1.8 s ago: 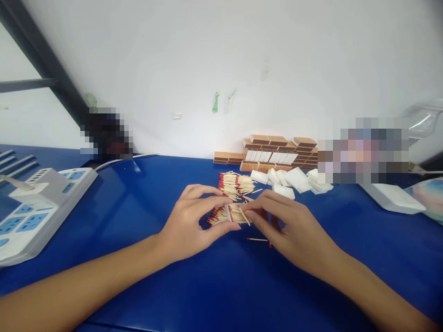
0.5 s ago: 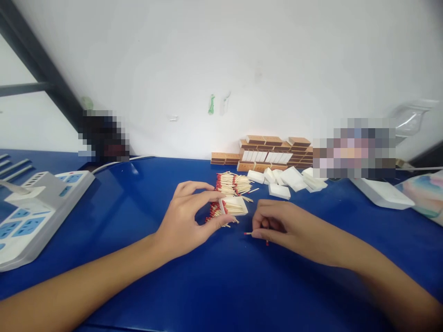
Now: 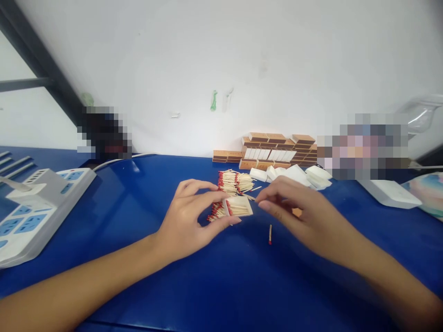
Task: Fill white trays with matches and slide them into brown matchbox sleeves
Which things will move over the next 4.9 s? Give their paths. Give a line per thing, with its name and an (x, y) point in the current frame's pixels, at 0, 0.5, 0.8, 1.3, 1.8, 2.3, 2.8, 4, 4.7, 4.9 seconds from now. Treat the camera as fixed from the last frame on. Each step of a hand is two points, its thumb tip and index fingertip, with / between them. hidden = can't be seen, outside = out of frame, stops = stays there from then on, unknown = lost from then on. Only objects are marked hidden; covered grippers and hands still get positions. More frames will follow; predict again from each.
white tray of matches: (238, 207) (237, 208) (238, 209) (229, 196) (233, 201) (238, 209) (233, 201) (237, 204) (235, 205) (236, 207)
red-tipped match: (270, 234) (267, 232) (254, 199) (248, 204) hidden hidden hidden hidden hidden hidden
left hand: (237, 220)/(231, 197) (235, 218)/(229, 198) (236, 221)/(230, 199) (230, 205)/(222, 192) (232, 210)/(224, 195) (237, 220)/(230, 199) (232, 209)/(224, 195) (234, 214)/(228, 196) stops
right hand: (263, 204)/(260, 209) (271, 224)/(275, 232) (265, 200)/(264, 202) (267, 193)/(263, 193) (254, 206)/(256, 211) (251, 203)/(248, 205) (250, 198)/(254, 203) (251, 205)/(248, 204) (250, 214)/(254, 219) (261, 198)/(257, 196)

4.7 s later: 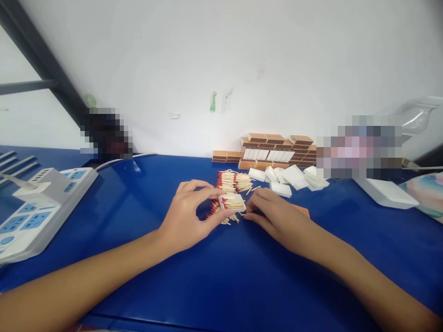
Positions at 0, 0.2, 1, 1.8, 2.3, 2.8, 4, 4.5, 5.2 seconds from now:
white tray of matches: (233, 203) (234, 205) (236, 207) (238, 213) (238, 213) (237, 216) (237, 212) (242, 220) (238, 216)
left hand: (231, 212)/(226, 195) (232, 215)/(227, 197) (235, 218)/(229, 198) (236, 224)/(232, 202) (236, 222)/(232, 200) (239, 229)/(235, 205) (239, 226)/(234, 204) (241, 233)/(238, 208) (239, 229)/(235, 205)
right hand: (247, 212)/(252, 218) (259, 197)/(254, 195) (241, 201)/(240, 202) (248, 211)/(249, 214) (259, 205)/(263, 206) (243, 216)/(243, 216) (247, 213)/(245, 215) (249, 215)/(250, 216) (246, 217)/(248, 217)

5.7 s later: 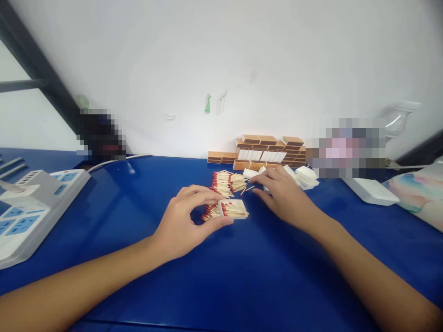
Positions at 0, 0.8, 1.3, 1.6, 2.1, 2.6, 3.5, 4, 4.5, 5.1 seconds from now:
right hand: (254, 189)/(251, 185) (238, 206)/(239, 210) (239, 212)/(242, 216) (239, 211)/(243, 217) (244, 208)/(246, 212) (246, 198)/(248, 201) (238, 206)/(239, 211) (247, 208)/(236, 212) (245, 204)/(243, 207) (240, 207)/(238, 208)

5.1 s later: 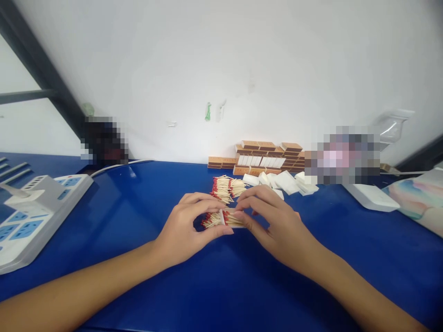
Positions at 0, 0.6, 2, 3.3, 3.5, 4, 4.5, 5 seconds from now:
white tray of matches: (233, 219) (228, 204) (229, 216) (224, 200) (226, 203) (230, 214) (224, 201) (228, 208)
red-tipped match: hidden hidden hidden (241, 204) (241, 207) (231, 211) hidden hidden
left hand: (231, 231)/(227, 209) (225, 216)/(218, 200) (228, 225)/(224, 205) (222, 209)/(214, 195) (223, 211)/(215, 196) (230, 225)/(224, 206) (223, 212)/(216, 196) (228, 218)/(221, 201)
right hand: (240, 212)/(237, 214) (248, 199)/(240, 195) (233, 209)/(235, 214) (246, 205)/(247, 204) (247, 204)/(249, 208) (236, 213)/(235, 215) (244, 199)/(247, 199) (236, 202)/(239, 208)

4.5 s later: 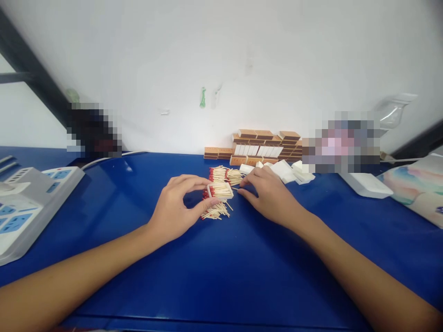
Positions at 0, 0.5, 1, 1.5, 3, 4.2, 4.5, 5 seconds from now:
white tray of matches: (220, 191) (223, 197) (225, 199) (235, 214) (225, 202) (224, 198) stops
left hand: (219, 202)/(212, 186) (223, 208)/(217, 191) (225, 212)/(220, 193) (232, 227)/(231, 205) (224, 213)/(220, 194) (222, 206)/(216, 190) stops
right hand: (240, 189)/(243, 189) (232, 191)/(235, 197) (244, 182)/(244, 185) (232, 179)/(235, 181) (233, 202)/(232, 206) (244, 184)/(245, 185) (241, 186)/(244, 190) (240, 190)/(243, 193)

